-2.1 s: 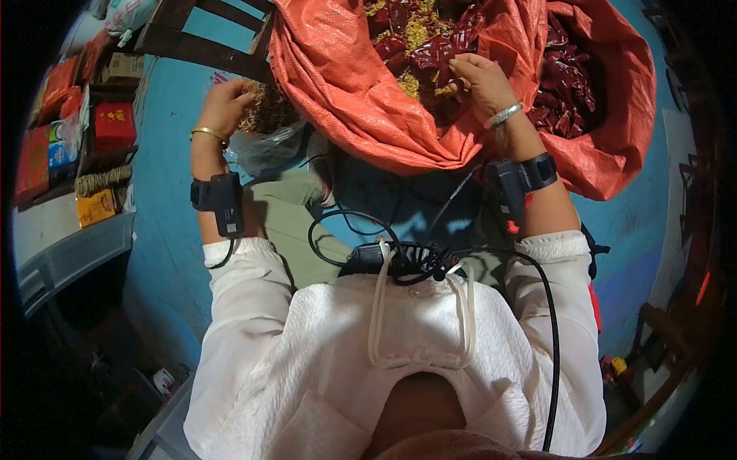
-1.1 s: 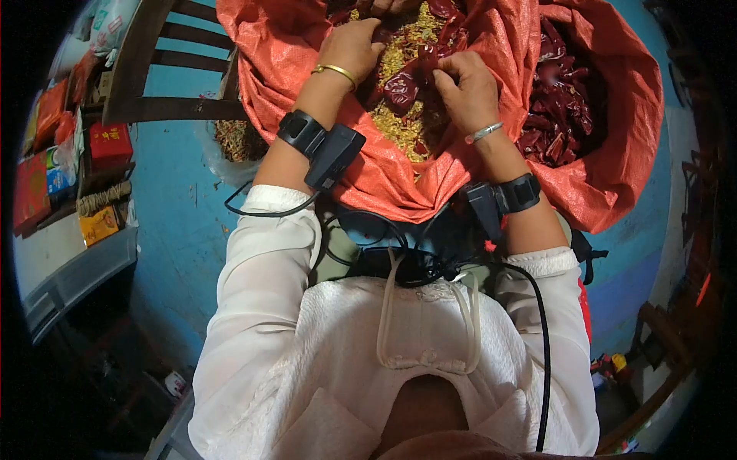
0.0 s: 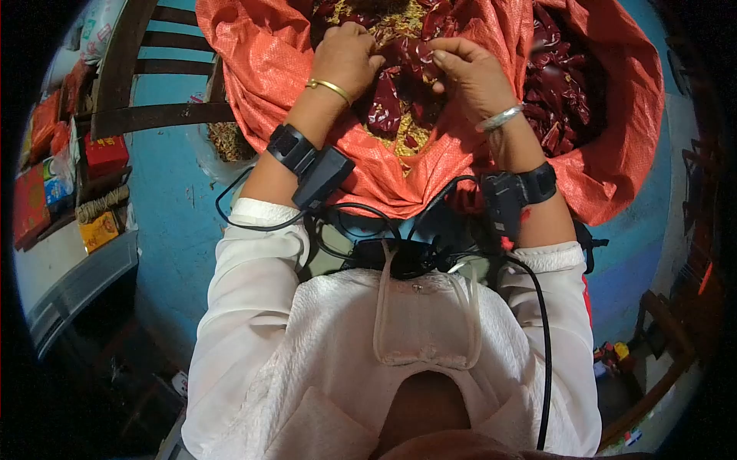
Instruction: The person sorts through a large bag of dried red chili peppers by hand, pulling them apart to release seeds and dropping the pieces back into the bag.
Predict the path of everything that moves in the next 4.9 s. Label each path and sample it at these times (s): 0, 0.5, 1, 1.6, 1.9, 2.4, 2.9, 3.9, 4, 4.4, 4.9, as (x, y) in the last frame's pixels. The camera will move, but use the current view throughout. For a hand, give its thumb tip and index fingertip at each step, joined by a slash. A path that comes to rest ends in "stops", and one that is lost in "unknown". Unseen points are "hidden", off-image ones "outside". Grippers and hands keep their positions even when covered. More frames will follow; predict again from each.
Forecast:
broad dried red chili pepper: (416, 56) (548, 71) hidden hidden hidden hidden hidden hidden hidden hidden hidden
left hand: (376, 60)/(368, 47) (386, 59)/(373, 49) (389, 65)/(377, 54) (401, 66)/(398, 44) (422, 79)/(424, 62) (406, 67)/(405, 63) (364, 60)/(367, 57) (349, 100)/(349, 88) (370, 88)/(363, 80) (374, 79)/(362, 75) (404, 66)/(403, 59)
right hand: (436, 53)/(427, 45) (589, 62)/(595, 50) (438, 91)/(448, 89) (444, 73)/(441, 72) (425, 77)/(421, 70) (418, 74)/(413, 66) (561, 60)/(569, 49) (387, 100)/(386, 83) (395, 92)/(398, 78) (400, 91)/(404, 80) (403, 93)/(409, 87)

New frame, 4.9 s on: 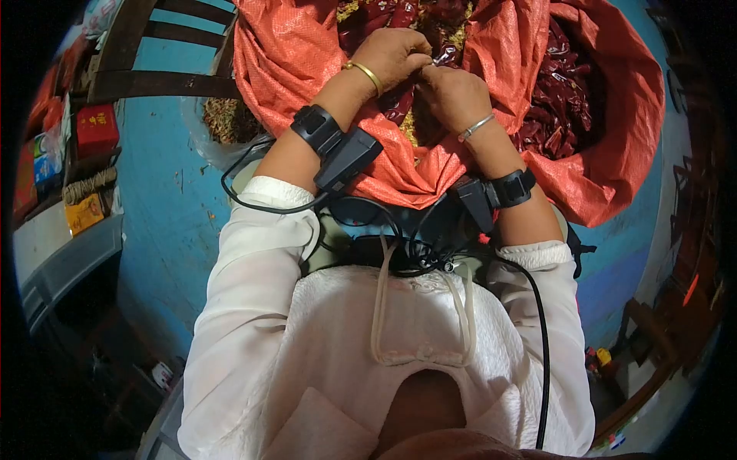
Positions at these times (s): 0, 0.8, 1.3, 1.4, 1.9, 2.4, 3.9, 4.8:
left hand: (425, 57)/(424, 51) (400, 57)/(395, 48) (374, 38)/(370, 33) (377, 39)/(375, 31) (377, 37)/(374, 31) (383, 74)/(371, 67) (407, 52)/(404, 41) (420, 37)/(413, 29)
right hand: (422, 83)/(427, 79) (426, 104)/(416, 97) (430, 89)/(433, 87) (428, 87)/(431, 83) (435, 86)/(438, 83) (431, 76)/(437, 71) (433, 91)/(434, 88) (437, 82)/(443, 78)

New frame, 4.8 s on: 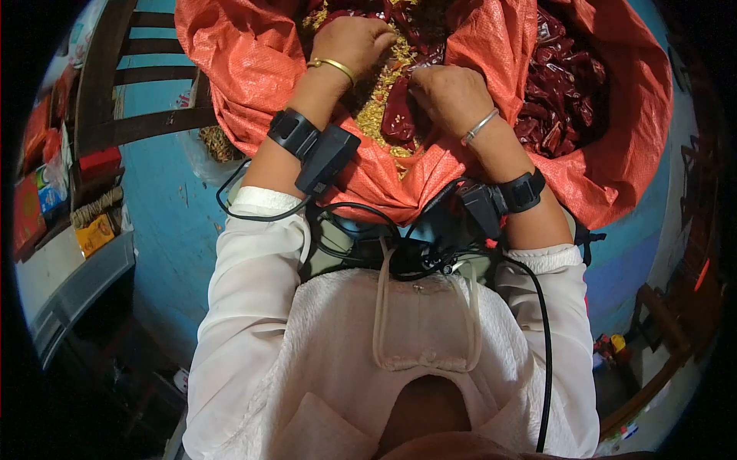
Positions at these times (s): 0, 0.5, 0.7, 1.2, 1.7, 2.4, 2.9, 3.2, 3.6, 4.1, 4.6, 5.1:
left hand: (394, 40)/(387, 32) (389, 33)/(385, 27) (387, 40)/(377, 38) (404, 55)/(399, 52) (384, 32)/(387, 33) (402, 35)/(394, 28) (396, 33)/(392, 36) (379, 28)/(380, 40) (301, 26)/(313, 40) (145, 153)/(152, 160) (179, 123)/(178, 124) (315, 93)/(311, 78)
right hand: (415, 89)/(422, 84) (421, 65)/(428, 64) (420, 60)/(427, 58) (416, 59)/(422, 56) (413, 55)/(417, 54) (425, 56)/(427, 54) (426, 57)/(422, 47) (527, 36)/(557, 18) (549, 69)/(585, 57) (537, 75)/(544, 62) (424, 120)/(424, 92) (481, 37)/(504, 13)

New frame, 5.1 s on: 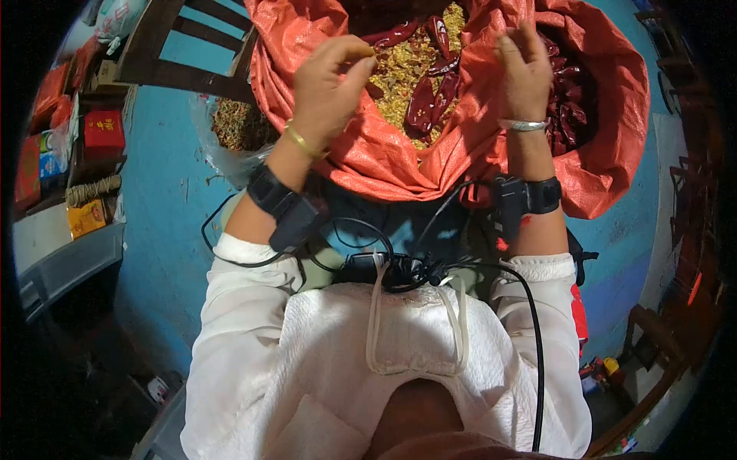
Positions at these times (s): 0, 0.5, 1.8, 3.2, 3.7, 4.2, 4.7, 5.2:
left hand: (366, 61)/(364, 49) (396, 71)/(395, 58) (349, 60)/(341, 57) (377, 45)/(379, 32) (413, 67)/(413, 51) (352, 58)/(343, 38) (401, 65)/(404, 44) (436, 24)/(441, 20)
right hand: (495, 40)/(512, 25) (455, 60)/(460, 46) (436, 70)/(437, 57) (438, 64)/(441, 50) (436, 68)/(440, 54) (430, 75)/(441, 72) (437, 81)/(436, 59) (433, 81)/(438, 71)

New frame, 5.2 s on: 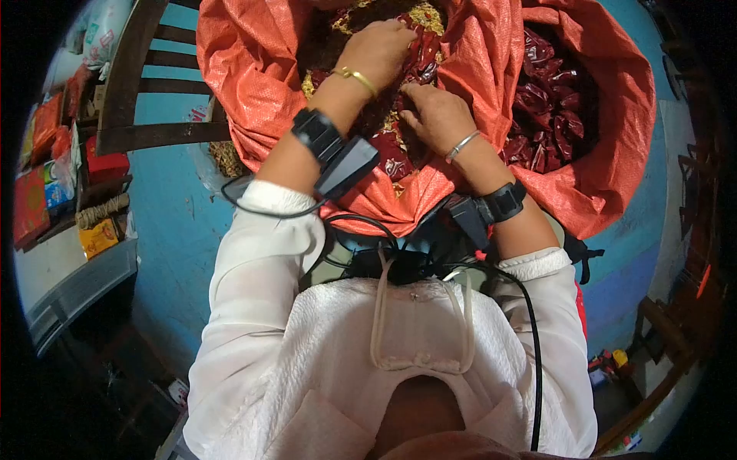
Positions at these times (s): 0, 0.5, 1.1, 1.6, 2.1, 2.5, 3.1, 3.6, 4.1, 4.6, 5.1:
left hand: (406, 44)/(412, 37) (379, 46)/(384, 39) (364, 71)/(367, 72) (377, 61)/(369, 54) (383, 64)/(375, 55) (350, 82)/(353, 79) (216, 155)/(212, 155) (251, 143)/(251, 142) (330, 105)/(320, 84) (343, 113)/(338, 86) (380, 118)/(381, 104)
right hand: (407, 109)/(412, 97) (410, 118)/(410, 101) (406, 107)/(410, 96) (406, 112)/(410, 101) (410, 112)/(417, 104) (403, 116)/(405, 102) (394, 112)/(396, 100) (399, 121)/(404, 107) (415, 121)/(410, 98) (415, 115)/(413, 97) (411, 109)/(412, 86)

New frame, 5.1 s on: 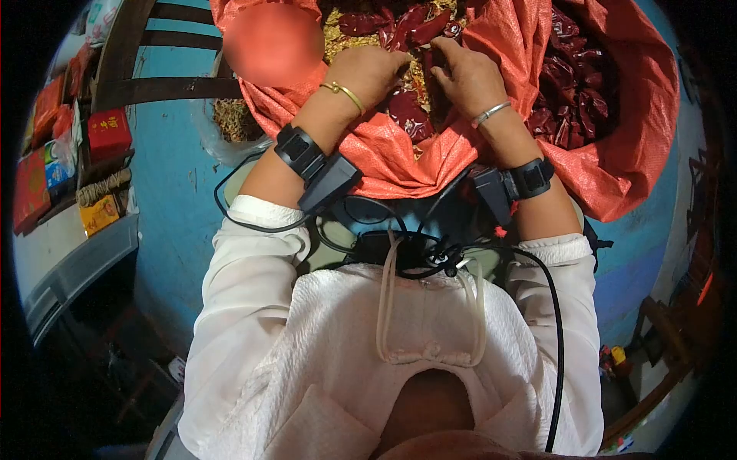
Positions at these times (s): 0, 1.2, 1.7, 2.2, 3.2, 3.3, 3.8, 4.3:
left hand: (402, 75)/(404, 61) (400, 60)/(403, 59) (399, 75)/(399, 70) (411, 78)/(413, 71) (211, 111)/(206, 105) (230, 103)/(228, 96) (379, 78)/(379, 71) (272, 79)/(278, 76)
right hand: (437, 67)/(439, 44) (432, 73)/(438, 61) (427, 74)/(430, 65) (419, 78)/(413, 78) (409, 85)/(411, 76) (401, 86)/(400, 74) (422, 85)/(426, 75) (425, 93)/(424, 81)

